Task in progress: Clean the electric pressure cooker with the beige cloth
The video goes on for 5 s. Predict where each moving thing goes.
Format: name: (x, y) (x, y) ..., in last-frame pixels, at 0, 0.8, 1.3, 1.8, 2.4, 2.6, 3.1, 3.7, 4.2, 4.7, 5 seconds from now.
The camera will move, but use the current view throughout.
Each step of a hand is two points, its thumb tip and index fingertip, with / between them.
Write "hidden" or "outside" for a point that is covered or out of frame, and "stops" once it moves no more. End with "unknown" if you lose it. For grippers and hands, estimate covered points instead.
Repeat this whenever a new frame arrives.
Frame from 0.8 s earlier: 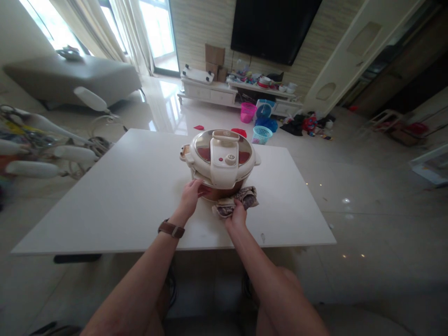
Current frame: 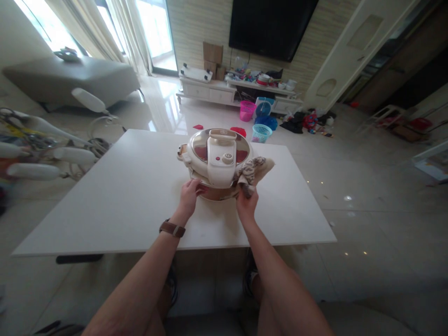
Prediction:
beige patterned cloth: (253, 174) (251, 182) (237, 198) (237, 199) (233, 201) (232, 201) (232, 201) (232, 201) (232, 201) (232, 201) (240, 194)
right hand: (238, 184)/(242, 177) (243, 183)/(244, 183) (235, 194)/(236, 192) (237, 196)/(237, 192) (230, 197)/(232, 195) (230, 197)/(232, 195) (230, 198)/(232, 195) (230, 198)/(232, 195) (230, 197)/(232, 194) (229, 199)/(232, 196) (239, 190)/(239, 186)

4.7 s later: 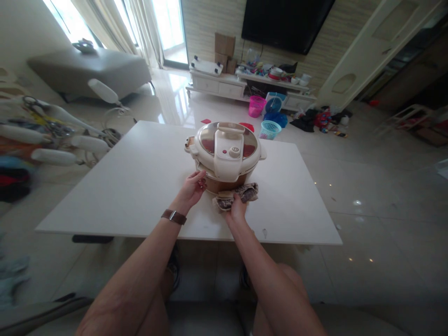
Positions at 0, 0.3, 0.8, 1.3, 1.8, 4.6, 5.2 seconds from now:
cream and brown electric pressure cooker: (227, 156) (227, 156) (227, 156) (226, 156) (215, 164) (232, 159) (232, 159)
beige patterned cloth: (236, 196) (245, 189) (263, 186) (261, 187) (268, 184) (216, 211) (147, 162)
left hand: (208, 170)/(201, 174) (208, 170)/(201, 174) (207, 170)/(208, 177) (237, 178)/(235, 183) (196, 182)/(191, 186) (197, 195)/(211, 196) (149, 170)/(149, 163)
right hand: (234, 193)/(236, 191) (244, 185)/(244, 182) (261, 183)/(264, 180) (259, 184)/(262, 181) (267, 181)/(270, 178) (228, 206)/(228, 202) (238, 194)/(238, 194)

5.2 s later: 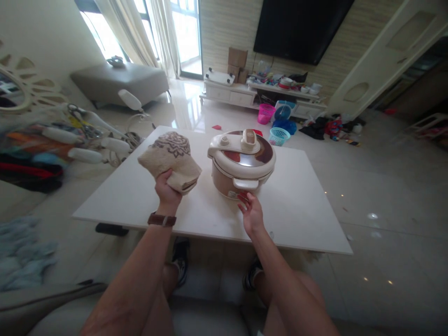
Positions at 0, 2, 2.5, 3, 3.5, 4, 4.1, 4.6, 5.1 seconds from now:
beige patterned cloth: (170, 161) (219, 155) (211, 155) (218, 155) (233, 164) (219, 162) (215, 162) (208, 178) (224, 191)
left hand: (172, 168)/(172, 163) (233, 171)/(228, 152) (224, 167)/(217, 153) (230, 169)/(227, 152) (244, 184)/(249, 167) unknown

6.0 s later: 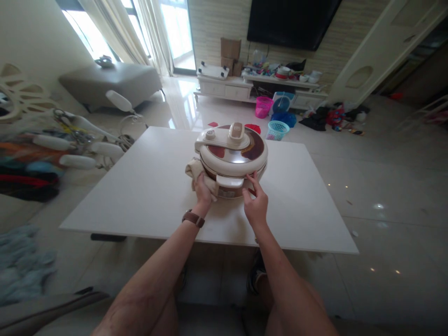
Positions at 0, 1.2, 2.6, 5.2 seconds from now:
right hand: (244, 189)/(245, 174) (244, 190)/(246, 177) (243, 191)/(243, 179) (241, 192)/(237, 191)

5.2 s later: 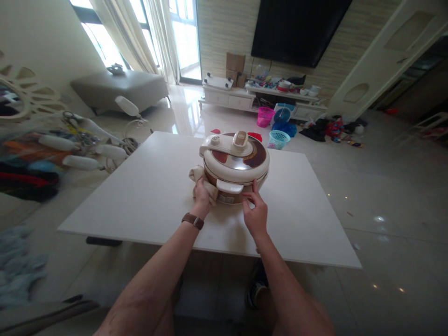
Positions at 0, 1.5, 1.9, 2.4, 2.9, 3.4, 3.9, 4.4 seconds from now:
beige patterned cloth: (201, 182) (241, 204) (301, 183) (293, 185) (255, 173) (251, 165) (242, 176) (240, 209)
left hand: (200, 175)/(206, 171) (219, 186)/(227, 199) (223, 184)/(226, 191) (226, 184)/(231, 189) (231, 186)/(231, 192) (233, 186)/(231, 195) (214, 186)/(216, 191) (200, 179)/(197, 173)
right hand: (244, 200)/(240, 198) (256, 205)/(254, 194) (294, 189)/(296, 182) (281, 186)/(294, 183) (241, 194)/(244, 180) (237, 182)/(238, 165) (237, 194)/(241, 178) (242, 203)/(243, 203)

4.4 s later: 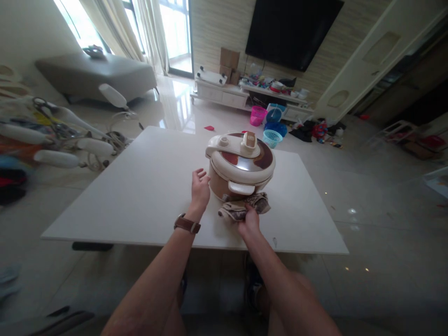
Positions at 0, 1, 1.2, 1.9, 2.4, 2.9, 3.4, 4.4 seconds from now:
cream and brown electric pressure cooker: (241, 166) (241, 166) (241, 166) (241, 166) (240, 166) (225, 169) (219, 170) (226, 171)
beige patterned cloth: (244, 206) (243, 206) (255, 198) (275, 189) (281, 182) (282, 188) (282, 190) (253, 135)
left hand: (208, 177)/(204, 171) (211, 178)/(212, 171) (212, 179)/(213, 172) (255, 189)/(258, 194) (252, 186)/(255, 194) (201, 184)/(202, 194) (188, 175)/(192, 184) (188, 176)/(194, 181)
right hand: (246, 200)/(247, 200) (241, 204)/(243, 201) (251, 197)/(252, 194) (271, 189)/(270, 186) (276, 186)/(277, 183) (278, 187)/(280, 186) (279, 189)/(282, 186) (252, 142)/(256, 137)

